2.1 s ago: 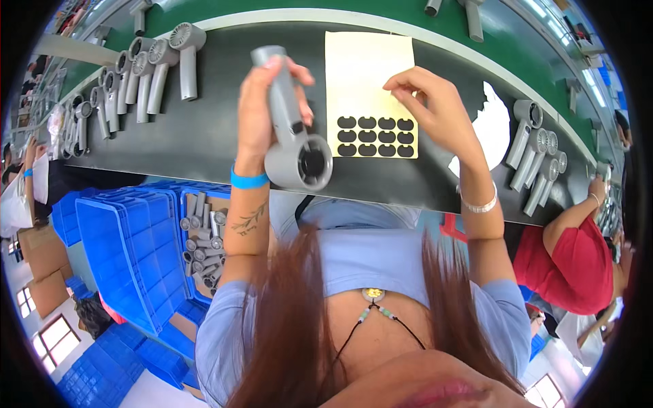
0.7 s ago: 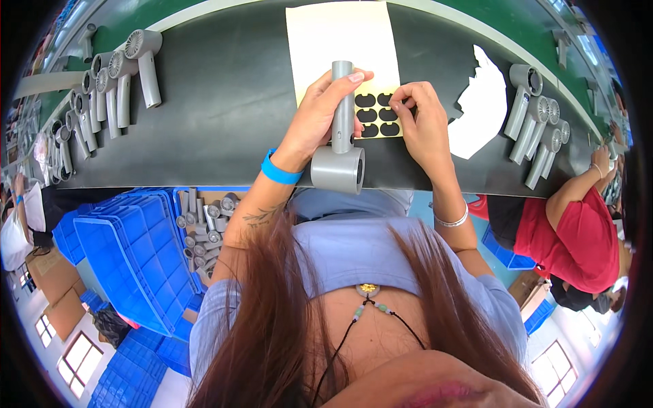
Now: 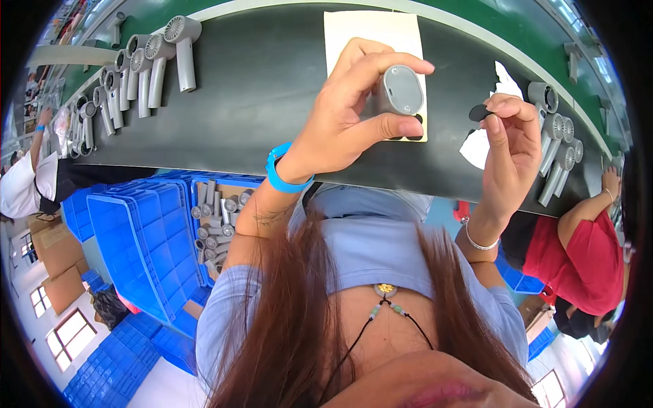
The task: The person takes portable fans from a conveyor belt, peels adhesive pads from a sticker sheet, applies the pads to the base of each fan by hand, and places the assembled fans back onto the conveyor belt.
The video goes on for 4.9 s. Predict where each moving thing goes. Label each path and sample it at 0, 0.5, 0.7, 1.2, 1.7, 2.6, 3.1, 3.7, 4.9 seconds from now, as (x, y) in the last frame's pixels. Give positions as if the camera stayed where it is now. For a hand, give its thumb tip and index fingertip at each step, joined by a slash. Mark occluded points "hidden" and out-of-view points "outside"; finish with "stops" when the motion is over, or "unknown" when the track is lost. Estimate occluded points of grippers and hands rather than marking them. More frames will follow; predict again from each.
gray handheld fan: (398, 92) (397, 80) (412, 80) (419, 95) (432, 99) (444, 100) (434, 99) (436, 95) outside
black oval adhesive pad: (479, 112) (421, 113) (416, 111) (410, 130) (415, 130) (417, 130) (417, 129) (420, 130) hidden
left hand: (421, 133)/(420, 64) (374, 97)/(396, 76) (383, 107)/(408, 84) (391, 131)/(407, 100) (401, 137)/(413, 102) (398, 132)/(419, 103) (406, 142)/(420, 105) (413, 138)/(423, 107) outside
right hand: (491, 119)/(496, 110) (437, 119)/(465, 96) (435, 118)/(461, 97) (430, 136)/(457, 110) (437, 134)/(463, 108) (436, 134)/(460, 106) (436, 132)/(460, 105) (443, 130)/(469, 103) outside

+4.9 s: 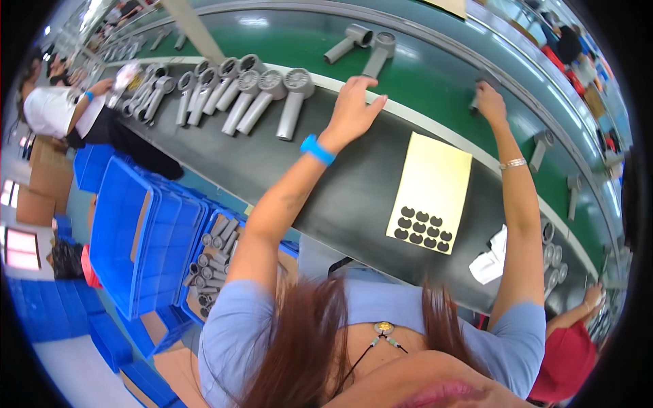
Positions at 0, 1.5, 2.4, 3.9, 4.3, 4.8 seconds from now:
gray handheld fan: (477, 99) (409, 50) stops
gray handheld fan: (379, 55) (441, 191) (444, 211) (478, 226) (486, 229) (476, 217)
black oval adhesive pad: (436, 221) (441, 223) (451, 231) (447, 237) (446, 241) (426, 227)
left hand: (384, 98)/(374, 83) (438, 197)/(447, 168) (427, 235)/(437, 205) (428, 241)/(440, 221) (430, 248)/(441, 226) (422, 235)/(428, 208)
right hand: (479, 87)/(478, 85) (446, 225)/(449, 223) (460, 235)/(478, 215) (456, 242)/(474, 221) (455, 247)/(473, 222) (447, 207)/(426, 195)

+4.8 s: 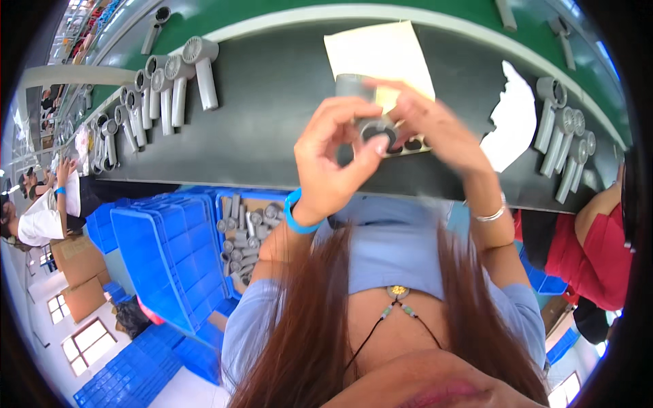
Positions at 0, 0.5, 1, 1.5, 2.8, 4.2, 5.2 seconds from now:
gray handheld fan: (363, 110) outside outside outside stops
gray handheld fan: hidden outside outside outside (384, 13) (408, 100) (409, 100)
yellow sticker sheet: (383, 87) (383, 87) (377, 88) (383, 88) (388, 106) stops
black oval adhesive pad: (385, 121) (385, 121) (385, 121) (387, 124) (443, 90) (427, 129) (428, 129)
left hand: (383, 144)/(373, 109) (373, 111)/(367, 75) (380, 149)/(373, 96) (381, 156)/(378, 102) (367, 18)/outside (407, 137)/(416, 104) (406, 137)/(414, 104)
right hand: (400, 96)/(373, 91) outside (400, 78)/(397, 72) (400, 125)/(400, 118) (450, 102)/(448, 96) (435, 132)/(456, 101) (435, 132)/(457, 104)

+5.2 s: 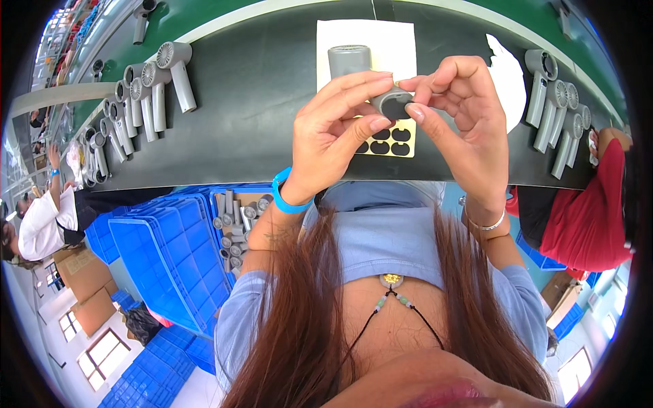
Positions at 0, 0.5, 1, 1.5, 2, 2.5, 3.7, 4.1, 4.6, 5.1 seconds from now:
gray handheld fan: (366, 79) (370, 76) (374, 78) (379, 78) (339, 68) (325, 38) outside (511, 63) (510, 74) (510, 74)
gray handheld fan: outside outside outside outside outside outside outside outside (292, 72) (334, 33)
black oval adhesive pad: (397, 108) (399, 106) (406, 109) (414, 111) (365, 90) hidden hidden hidden hidden hidden
left hand: (383, 118)/(388, 83) (385, 119)/(390, 83) (394, 120)/(397, 88) (402, 124)/(406, 92) (361, 101)/(357, 71) (366, 98)/(354, 63) outside outside (242, 42)/(230, 9) (329, 29)/outside
right hand: (413, 111)/(433, 80) (414, 110)/(436, 80) (426, 111)/(445, 69) (436, 112)/(448, 68) (384, 106)/(363, 60) (373, 73)/(345, 40) outside (502, 101)/(501, 82) (394, 126)/(386, 87) (389, 103)/(386, 88)

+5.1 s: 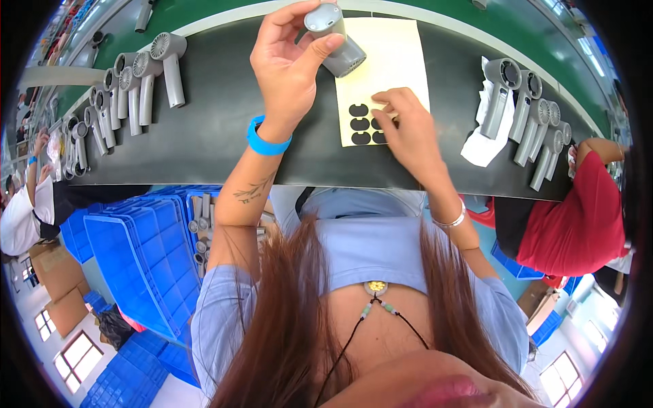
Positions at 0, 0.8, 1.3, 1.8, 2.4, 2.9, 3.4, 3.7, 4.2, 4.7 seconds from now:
gray handheld fan: (335, 43) (320, 54) (351, 85) (371, 95) (373, 93) (377, 89) (373, 95) (375, 99) (340, 94) (289, 85)
black oval adhesive pad: (358, 110) (390, 101) (397, 108) (381, 121) (381, 119) (382, 117) (382, 123) (388, 128) (351, 111) (316, 117)
left hand: (336, 38)/(311, 2) (355, 69)/(328, 30) (355, 109)/(359, 76) (365, 133)/(370, 98) (365, 129)/(371, 98) (364, 130)/(371, 97) (367, 134)/(373, 103) (372, 137)/(376, 108) (337, 119)/(341, 91) (330, 117)/(333, 101)
right hand: (379, 116)/(377, 101) (398, 103)/(400, 100) (414, 109)/(442, 74) (399, 121)/(419, 86) (398, 121)/(418, 89) (398, 120)/(418, 90) (401, 125)/(417, 94) (410, 127)/(428, 88) (394, 101)/(393, 62) (337, 114)/(306, 88)

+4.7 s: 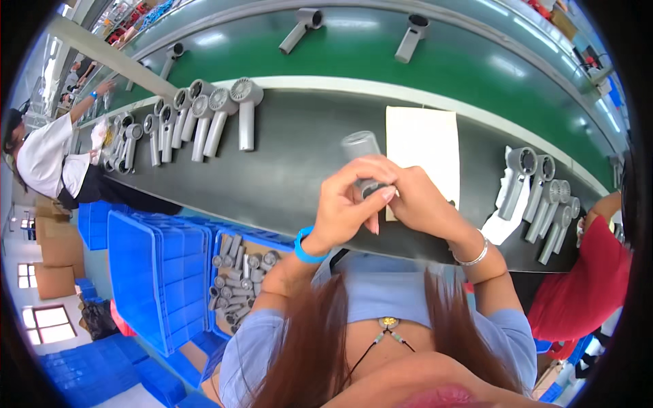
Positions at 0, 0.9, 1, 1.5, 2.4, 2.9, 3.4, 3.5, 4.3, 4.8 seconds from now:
gray handheld fan: (366, 165) (461, 58) hidden hidden hidden hidden hidden hidden hidden hidden
gray handheld fan: (411, 38) (378, 40) (382, 48) (421, 149) (436, 181) (449, 198) (456, 199) stops
black oval adhesive pad: hidden (448, 202) (448, 202) (460, 205) (482, 197) (462, 220) stops
left hand: (385, 193)/(389, 181) (382, 50)/(365, 39) (367, 38)/(355, 27) (419, 138)/(415, 99) (435, 194)/(443, 163) (441, 222)/(455, 195) (448, 228)/(464, 203) stops
right hand: (387, 190)/(366, 165) (459, 130)/(459, 109) (459, 164)/(458, 142) (451, 210)/(456, 201) (484, 202)/(487, 198) (472, 224)/(494, 201) (474, 226)/(495, 205) (474, 226)/(495, 204) (475, 225)/(492, 204) (473, 228)/(490, 206)

